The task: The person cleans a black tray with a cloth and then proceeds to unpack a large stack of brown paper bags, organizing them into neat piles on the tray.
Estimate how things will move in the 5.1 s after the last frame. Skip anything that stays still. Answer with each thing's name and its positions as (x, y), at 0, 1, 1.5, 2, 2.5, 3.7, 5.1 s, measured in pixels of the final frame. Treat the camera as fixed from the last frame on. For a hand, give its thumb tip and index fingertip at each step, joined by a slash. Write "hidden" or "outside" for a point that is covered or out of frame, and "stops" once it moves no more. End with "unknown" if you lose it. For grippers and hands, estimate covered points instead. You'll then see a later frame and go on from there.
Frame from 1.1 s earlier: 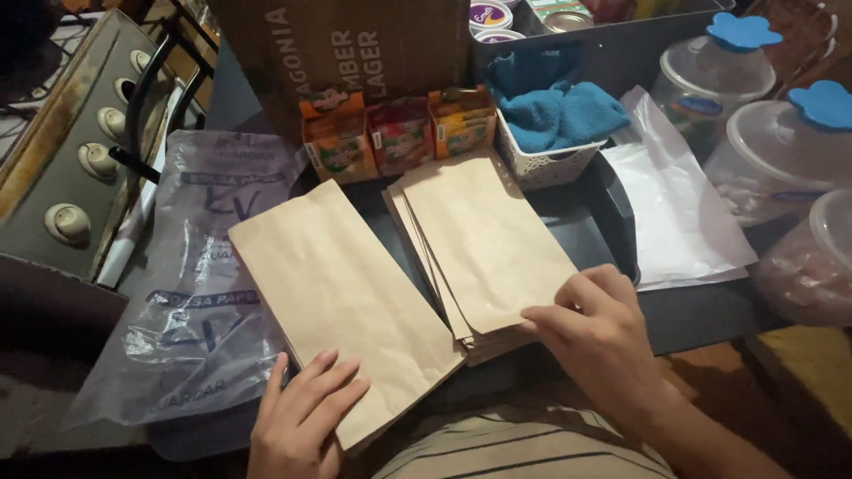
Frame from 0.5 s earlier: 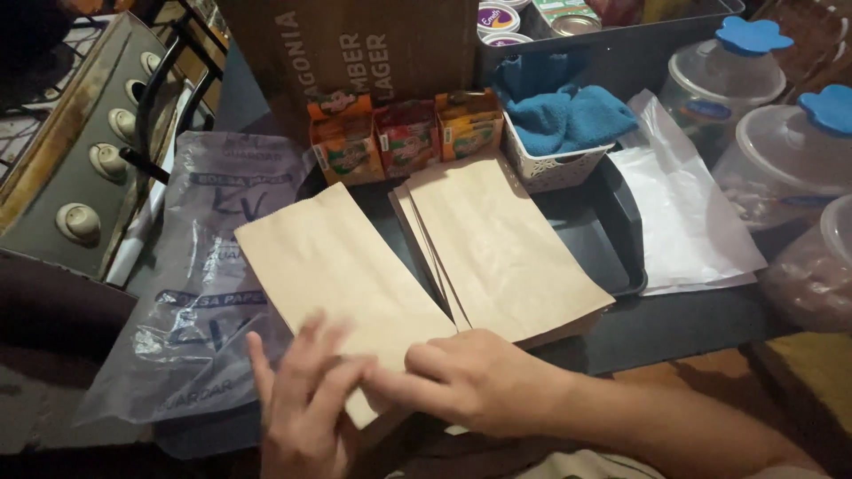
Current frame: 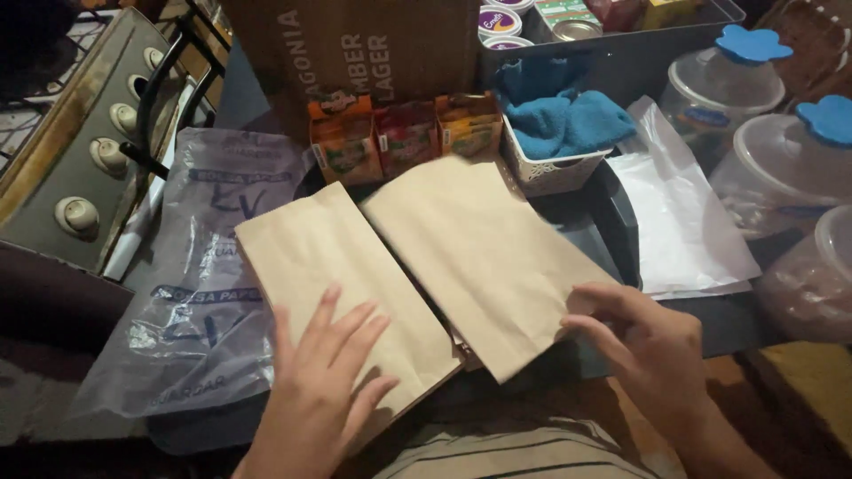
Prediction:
brown paper bag: (482, 261) (498, 255) (497, 258) (498, 258) (500, 251) stops
brown paper bag: (343, 298) (343, 298) (343, 298) (343, 298) (343, 298) (327, 295) (337, 271)
left hand: (396, 378)/(388, 320) (496, 383)/(457, 344) (403, 249)/(388, 265) (413, 238)/(407, 250) (474, 397)/(439, 337) (375, 434)/(371, 357) (327, 381)/(319, 370)
right hand: (566, 321)/(575, 299) (622, 279)/(569, 247) (545, 209)/(527, 204) (562, 197)/(526, 194) (575, 365)/(580, 253) (395, 393)/(409, 375) (423, 333)/(383, 325)

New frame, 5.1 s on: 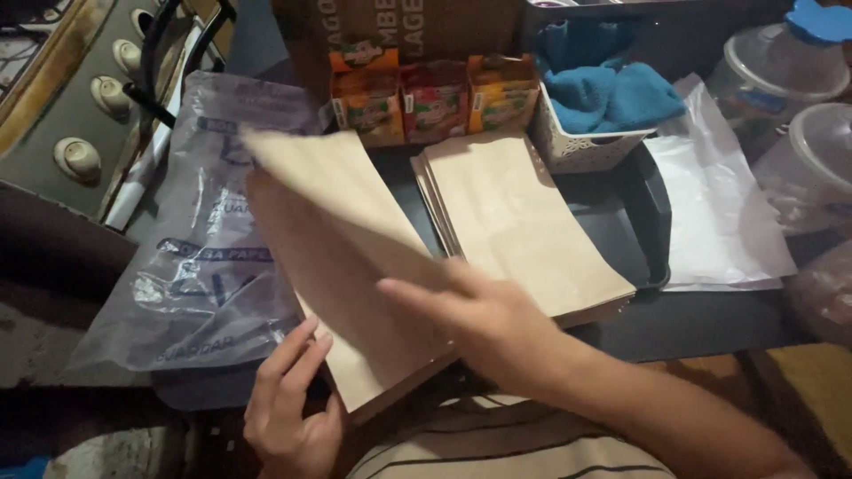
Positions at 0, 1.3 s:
brown paper bag: (359, 239) (538, 229)
left hand: (337, 353)/(330, 341) (337, 370)/(334, 345)
right hand: (441, 310)/(400, 299) (384, 387)/(355, 352)

